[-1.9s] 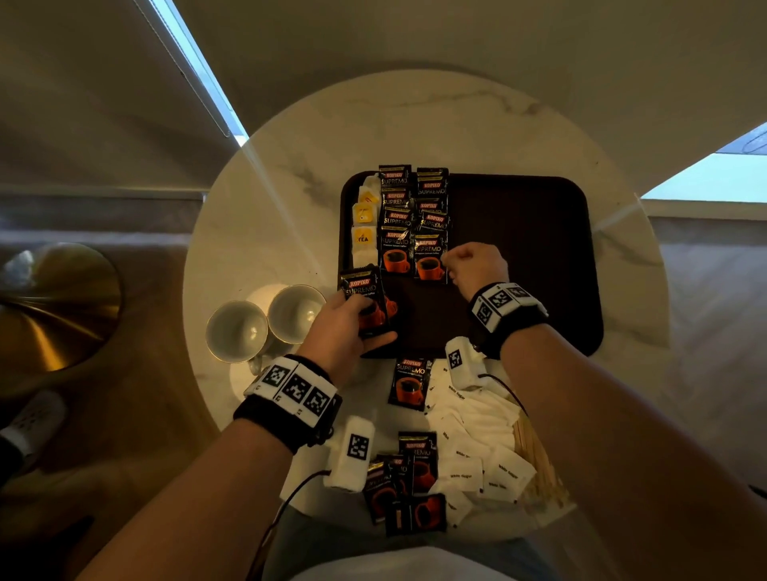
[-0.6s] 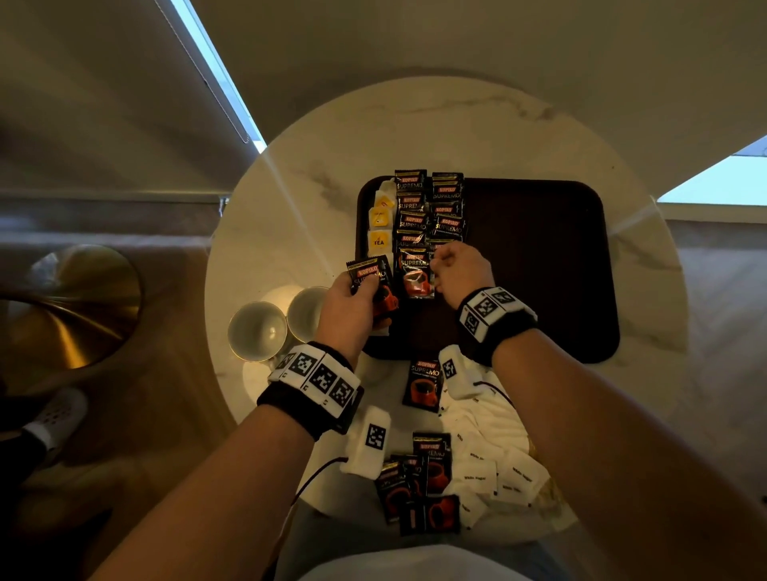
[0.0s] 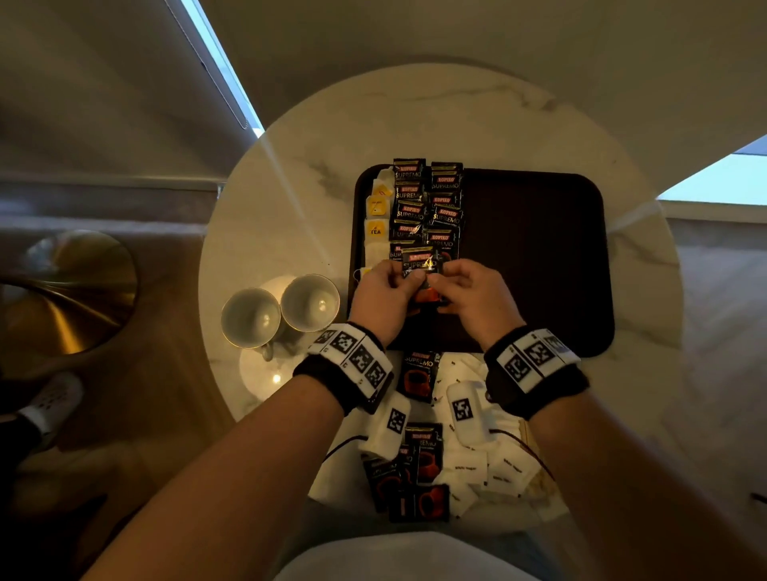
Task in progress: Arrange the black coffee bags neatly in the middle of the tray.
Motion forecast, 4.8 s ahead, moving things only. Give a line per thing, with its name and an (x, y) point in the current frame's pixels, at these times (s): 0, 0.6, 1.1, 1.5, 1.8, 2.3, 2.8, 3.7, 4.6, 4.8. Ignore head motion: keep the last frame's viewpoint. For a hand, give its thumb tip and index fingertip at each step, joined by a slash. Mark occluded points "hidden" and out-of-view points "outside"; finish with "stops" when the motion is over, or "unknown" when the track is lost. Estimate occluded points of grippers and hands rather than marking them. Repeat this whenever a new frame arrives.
black coffee bag: (422, 271) (438, 267) (437, 254) stops
black coffee bag: (417, 376) (417, 376) (414, 376) (381, 388) (359, 383) (390, 335) (412, 290) (413, 280) (405, 273) (405, 273)
black coffee bag: (424, 452) (424, 452) (424, 452) (421, 455) (420, 427) (420, 363) (449, 290) (446, 283) (443, 273) (443, 273)
left hand: (417, 270)/(415, 272) (408, 346)/(399, 353) (414, 391)/(392, 361) (381, 402)/(373, 385) (360, 396)/(356, 382) (405, 360)/(405, 339) (415, 284)/(413, 287) (414, 291)/(414, 259) (393, 479)/(390, 430) (386, 474)/(397, 431)
right hand: (432, 274)/(430, 271) (451, 265)/(463, 265) (436, 385)/(438, 383) (425, 453)/(418, 419) (423, 419)/(412, 406) (421, 351)/(436, 325) (467, 281)/(460, 284) (446, 281)/(469, 262) (405, 497)/(413, 466) (414, 510)/(413, 464)

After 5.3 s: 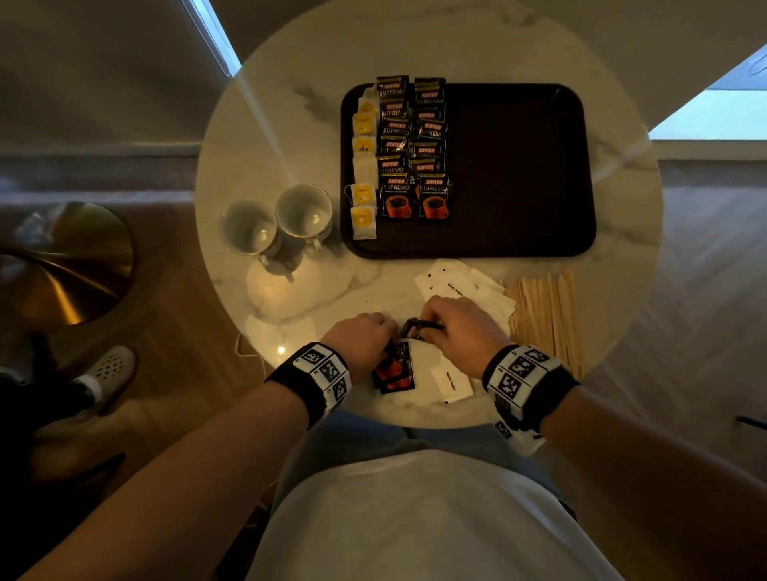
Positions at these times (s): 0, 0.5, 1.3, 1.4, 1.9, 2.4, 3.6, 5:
black coffee bag: (434, 196) (434, 196) (434, 196) (434, 196) (439, 201) (444, 195) (429, 178) (429, 178)
black coffee bag: (422, 327) (412, 312) hidden hidden hidden hidden hidden hidden
bunch of black coffee bags: (393, 365) (389, 285) (409, 215) (405, 211) (397, 219) (395, 229) (392, 209) (384, 248)
black coffee bag: hidden hidden hidden hidden hidden hidden (429, 213) (429, 197)
left hand: (388, 350)/(393, 327) (399, 288)/(395, 273) (413, 203)/(408, 198) (409, 195)/(404, 191) (399, 207)/(395, 197) (396, 216)/(391, 207) (403, 189)/(396, 192) (377, 219)/(381, 224)
right hand: (421, 329)/(422, 322) (410, 309)/(407, 301) (425, 200)/(425, 207) (433, 186)/(438, 194) (435, 196)/(446, 184) (444, 185)/(442, 180) (437, 197)/(436, 183) (414, 210)/(415, 208)

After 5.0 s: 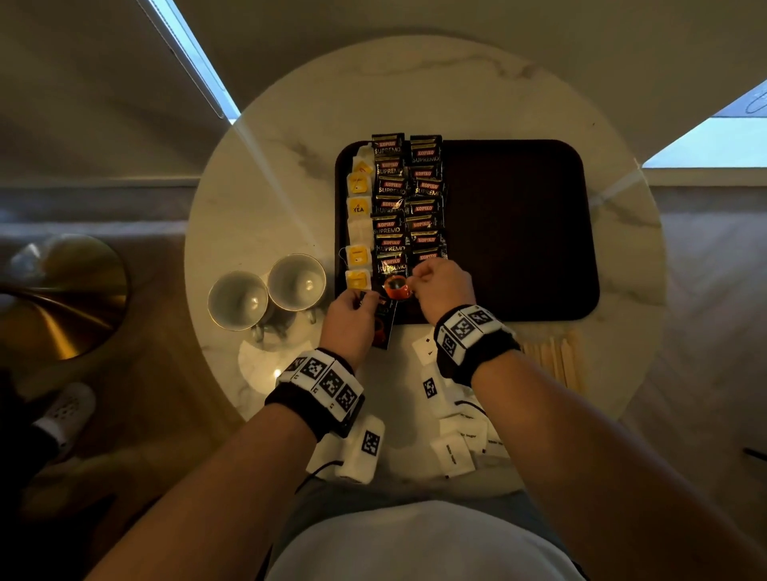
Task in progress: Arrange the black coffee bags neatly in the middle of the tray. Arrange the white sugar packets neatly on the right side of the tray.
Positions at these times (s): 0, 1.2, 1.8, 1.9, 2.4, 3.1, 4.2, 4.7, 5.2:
bunch of black coffee bags: (380, 319) (404, 286) hidden hidden hidden hidden (403, 304) stops
bunch of white sugar packets: hidden hidden (449, 357) (449, 357) (449, 357) (449, 357) (446, 369) (444, 353) (428, 336)
left hand: (373, 287)/(377, 291) (397, 290)/(399, 251) (417, 250)/(406, 217) (426, 239)/(411, 201) (435, 230)/(417, 192) (426, 281)/(416, 240) (421, 378)/(426, 352) (427, 339)/(430, 330) (422, 331)/(424, 318)
right hand: (411, 274)/(412, 271) (432, 281)/(453, 265) (444, 221)/(461, 214) (442, 207)/(454, 197) (438, 195)/(445, 187) (440, 269)/(444, 256) (459, 365)/(457, 352) (449, 348)/(451, 334) (431, 317)/(437, 300)

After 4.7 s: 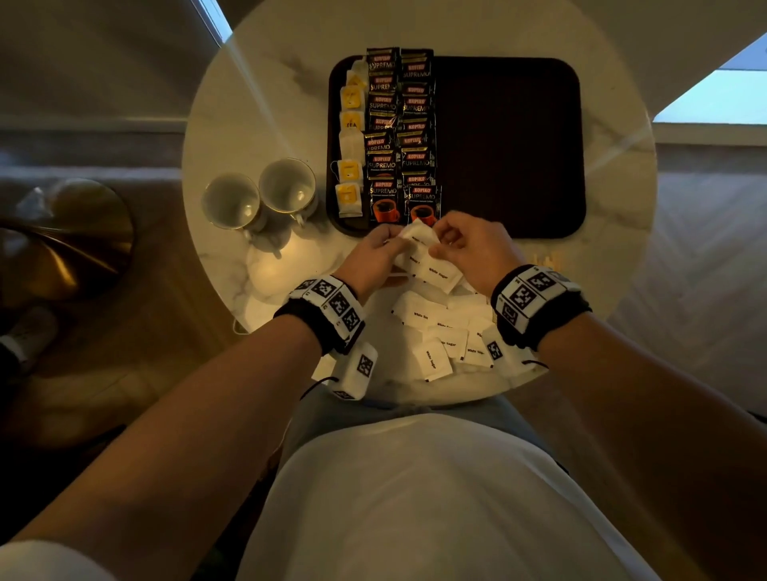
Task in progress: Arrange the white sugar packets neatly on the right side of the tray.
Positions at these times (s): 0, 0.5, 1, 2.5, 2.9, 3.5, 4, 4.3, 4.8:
bunch of white sugar packets: (425, 256) (409, 235) (397, 205) (391, 139) (396, 112) (401, 116) (392, 127) (393, 126) (395, 99)
white sugar packet: hidden hidden hidden hidden hidden (432, 109) (486, 75) (487, 76) (488, 64)
left hand: (410, 243)/(414, 237) (405, 231)/(408, 224) (395, 200)/(398, 194) (386, 131)/(382, 128) (397, 109)/(391, 102) (401, 114)/(399, 107) (389, 125)/(385, 118) (391, 126)/(389, 117) (408, 103)/(397, 95)
right hand: (430, 250)/(433, 238) (412, 214)/(419, 198) (420, 210)/(425, 195) (472, 64)/(484, 55) (417, 101)/(439, 101) (454, 99)/(456, 93) (506, 69)/(506, 62) (507, 63)/(510, 57) (432, 105)/(440, 101)

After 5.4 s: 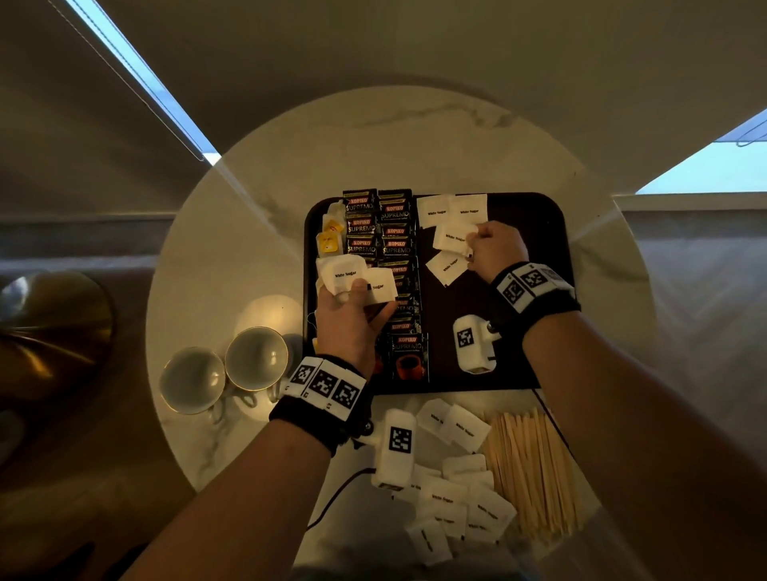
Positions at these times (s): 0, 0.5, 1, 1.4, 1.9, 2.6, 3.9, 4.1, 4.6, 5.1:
bunch of white sugar packets: (357, 279) (356, 282) (361, 282) (362, 283) (359, 281) (366, 251) hidden hidden hidden hidden
white sugar packet: (455, 236) (434, 228) stops
white sugar packet: (447, 266) (447, 266) (457, 273) (477, 256) (473, 228) stops
white sugar packet: hidden hidden hidden hidden hidden (429, 260) (437, 246) stops
white sugar packet: hidden hidden hidden hidden hidden hidden (388, 295) (391, 293) (407, 280) (445, 264)
left hand: (360, 282)/(352, 271) (360, 285)/(350, 272) (366, 286)/(356, 273) (367, 288)/(358, 274) (363, 287)/(354, 271) (378, 265)/(377, 255) (384, 291)/(392, 287) (387, 290)/(391, 285) (395, 279)/(401, 282) (378, 284)/(389, 286)
right hand: (469, 234)/(468, 230) (453, 218)/(456, 217) (465, 263)/(483, 252) (496, 245)/(499, 240) (491, 215)/(497, 214) (453, 256)/(451, 252) (496, 243)/(497, 241) (489, 242)/(492, 239) (463, 237)/(465, 246) (467, 253)/(468, 246)

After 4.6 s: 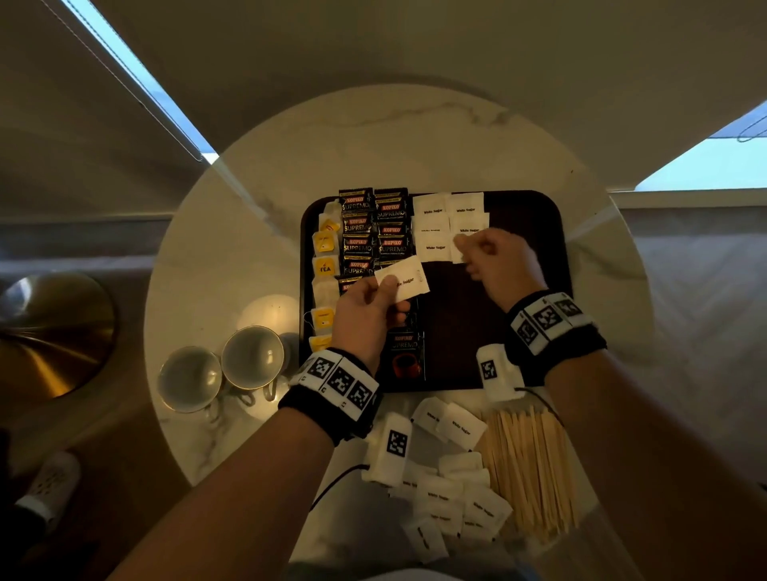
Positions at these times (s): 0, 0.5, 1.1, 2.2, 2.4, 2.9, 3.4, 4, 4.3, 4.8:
white sugar packet: (403, 279) (442, 263) (435, 265) stops
bunch of white sugar packets: hidden (410, 481) (410, 481) (417, 488) (405, 463) (381, 382) (408, 370) (399, 332) (365, 327) (362, 338)
few white sugar packets: (449, 423) (449, 423) (449, 423) (424, 424) (427, 424) (446, 376) (431, 371) hidden hidden hidden
white sugar packet: hidden hidden hidden hidden hidden hidden hidden (433, 342) (462, 289) (436, 285)
left hand: (391, 278)/(396, 281) (373, 283)/(385, 285) (397, 351)/(402, 356) (396, 477)/(393, 449) (388, 467)/(379, 440) (374, 396)/(370, 364) (401, 365)/(400, 351) (405, 339)/(400, 322) (368, 330)/(363, 315) (365, 341)/(360, 329)
right hand: (458, 235)/(461, 245) (463, 251)/(464, 244) (443, 322)/(450, 319) (432, 438)/(430, 410) (439, 429)/(434, 409) (457, 377)/(449, 352) (432, 366)/(433, 337) (444, 339)/(444, 330) (481, 288)/(480, 279) (450, 276)/(460, 269)

